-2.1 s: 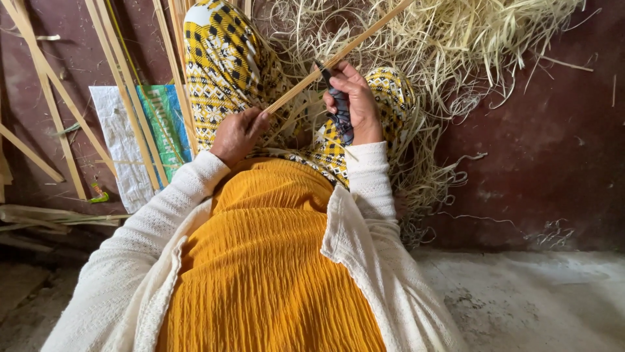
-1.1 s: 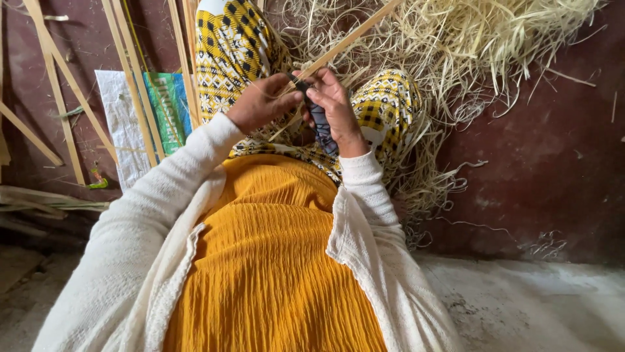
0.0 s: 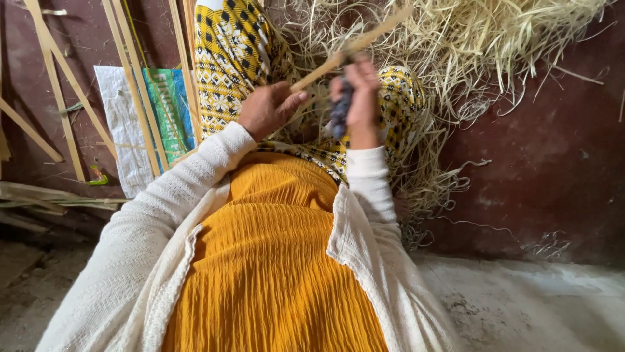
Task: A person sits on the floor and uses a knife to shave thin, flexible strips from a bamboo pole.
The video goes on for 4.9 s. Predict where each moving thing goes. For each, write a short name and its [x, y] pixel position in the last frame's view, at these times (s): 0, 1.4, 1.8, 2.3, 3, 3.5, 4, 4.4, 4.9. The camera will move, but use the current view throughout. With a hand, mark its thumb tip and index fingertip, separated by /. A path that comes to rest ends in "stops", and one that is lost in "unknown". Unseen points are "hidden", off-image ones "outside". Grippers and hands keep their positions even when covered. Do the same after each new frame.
flat bamboo strip: [308, 79] [332, 72] [332, 72] [337, 71] [335, 66] [335, 79] [313, 78] [322, 60] [327, 67]
knife with dark cloth-wrapped handle: [343, 96] [324, 120] [323, 120] [324, 119] [327, 110] [370, 100] [423, 97] [337, 110] [326, 112]
left hand: [305, 94]/[293, 101] [317, 103]/[320, 83] [319, 100]/[320, 84] [323, 97]/[317, 92] [327, 96]/[323, 99] [307, 108]/[308, 104] [278, 117]/[284, 111] [308, 86]/[315, 83] [317, 90]/[324, 84]
right hand: [349, 67]/[348, 51] [326, 96]/[324, 74] [321, 97]/[320, 76] [324, 96]/[319, 77] [327, 88]/[322, 74] [372, 77]/[371, 63] [446, 72]/[450, 58] [338, 87]/[338, 57] [320, 88]/[322, 65]

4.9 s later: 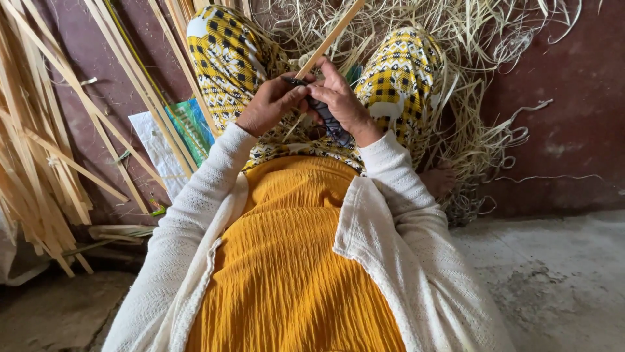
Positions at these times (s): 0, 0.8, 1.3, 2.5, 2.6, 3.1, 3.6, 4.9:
flat bamboo strip: [310, 65] [313, 62] [303, 79] [300, 61] [300, 61] [301, 60] [304, 61] [314, 59]
knife with dark cloth-wrapped handle: [321, 110] [324, 108] [335, 96] [314, 113] [314, 113] [315, 111] [316, 111] [325, 108]
left hand: [305, 91]/[313, 82] [311, 88]/[306, 99] [302, 95]/[290, 113] [295, 95]/[304, 75] [297, 94]/[303, 76] [302, 90]/[298, 97] [308, 83]/[301, 101] [302, 99]/[306, 93]
right hand: [308, 88]/[303, 65] [311, 83]/[307, 81] [324, 72]/[320, 61] [304, 92]/[298, 68] [302, 91]/[298, 71] [304, 90]/[301, 76] [307, 84]/[299, 77] [313, 89]/[308, 57]

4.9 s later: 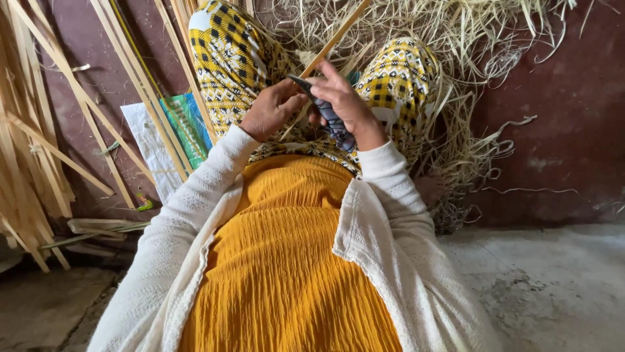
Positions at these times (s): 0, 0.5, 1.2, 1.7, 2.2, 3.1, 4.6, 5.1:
flat bamboo strip: [316, 61] [318, 65] [310, 80] [306, 95] [307, 68] [318, 62] [322, 68] [320, 62]
knife with dark cloth-wrapped handle: [324, 110] [323, 110] [341, 98] [369, 83] [350, 96] [333, 100] [375, 79] [371, 94]
left hand: [302, 99]/[306, 93] [303, 95]/[304, 99] [294, 100]/[288, 125] [284, 120]/[275, 141] [291, 96]/[295, 100] [301, 89]/[293, 111] [311, 99]/[309, 104] [308, 93]/[307, 100]
right hand: [313, 90]/[310, 58] [310, 89]/[305, 73] [327, 76]/[324, 66] [364, 55]/[361, 45] [341, 71]/[337, 43] [320, 78]/[314, 63] [370, 48]/[372, 42] [356, 64]/[356, 39]

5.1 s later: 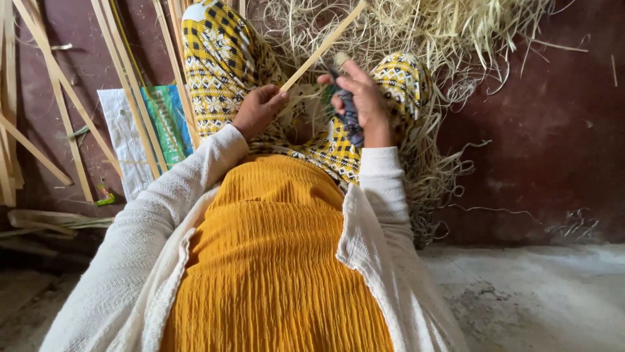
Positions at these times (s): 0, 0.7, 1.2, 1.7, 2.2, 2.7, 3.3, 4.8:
flat bamboo strip: [303, 69] [307, 76] [293, 77] [298, 46] [306, 43] [308, 47] [308, 48] [283, 74]
knife with dark cloth-wrapped handle: [347, 104] [341, 91] [406, 69] [333, 95] [313, 100] [310, 102] [310, 101] [378, 84]
left hand: [290, 96]/[288, 104] [288, 99]/[288, 97] [273, 116]/[271, 110] [281, 75]/[285, 72] [291, 72]/[294, 73] [300, 72]/[302, 73] [298, 72]/[291, 86] [257, 105]/[259, 118]
right hand: [336, 74]/[336, 55] [331, 68]/[332, 62] [414, 41]/[417, 35] [331, 68]/[326, 59] [308, 71]/[309, 51] [300, 75]/[302, 55] [301, 73]/[306, 63] [389, 56]/[396, 33]

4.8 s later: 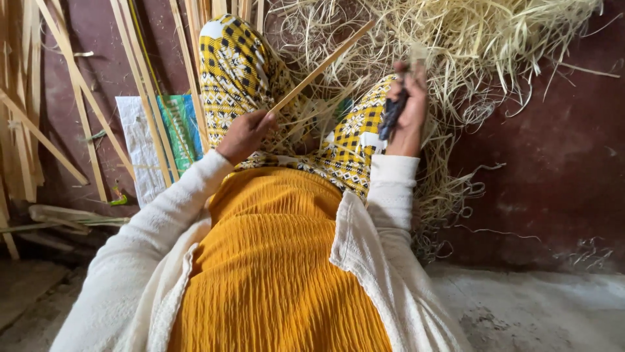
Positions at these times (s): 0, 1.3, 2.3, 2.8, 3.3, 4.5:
flat bamboo strip: [300, 88] [321, 95] [285, 106] [324, 78] [310, 96] [313, 76]
knife with dark cloth-wrapped handle: [395, 101] [345, 120] [400, 101] [320, 125] [334, 118] [318, 123]
left hand: [273, 118]/[274, 130] [307, 109]/[300, 127] [261, 135]/[265, 141] [295, 102]/[299, 109] [293, 111]/[297, 118] [284, 106]/[287, 110]
right hand: [409, 73]/[417, 49] [337, 93]/[338, 85] [409, 73]/[412, 55] [310, 101]/[309, 86] [321, 95]/[321, 89] [304, 98]/[303, 82]

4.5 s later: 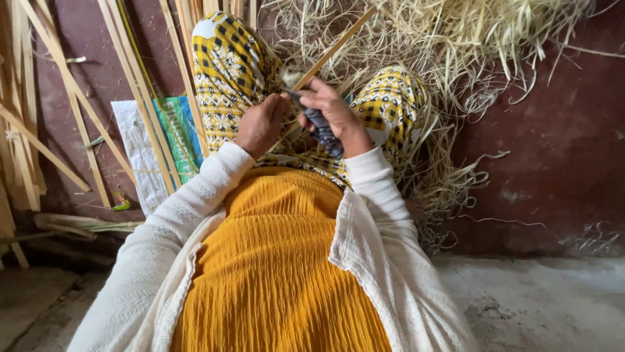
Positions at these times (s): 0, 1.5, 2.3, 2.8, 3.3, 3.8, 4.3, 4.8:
flat bamboo strip: [311, 73] [299, 82] [296, 101] [284, 109] [306, 89] [297, 103] [288, 98] [310, 74]
knife with dark cloth-wrapped handle: [316, 120] [315, 119] [340, 102] [382, 84] [315, 125] [337, 112] [377, 99] [319, 119]
left hand: [282, 104]/[285, 108] [279, 107]/[280, 112] [277, 126]/[279, 129] [258, 139]/[260, 141] [277, 116]/[279, 119] [275, 126]/[277, 129] [265, 129]/[270, 129] [289, 103]/[294, 105]
right hand: [301, 95]/[301, 79] [301, 93]/[299, 80] [326, 80]/[328, 71] [384, 56]/[384, 39] [299, 105]/[298, 98] [324, 86]/[323, 77] [376, 68]/[377, 43] [304, 102]/[302, 96]

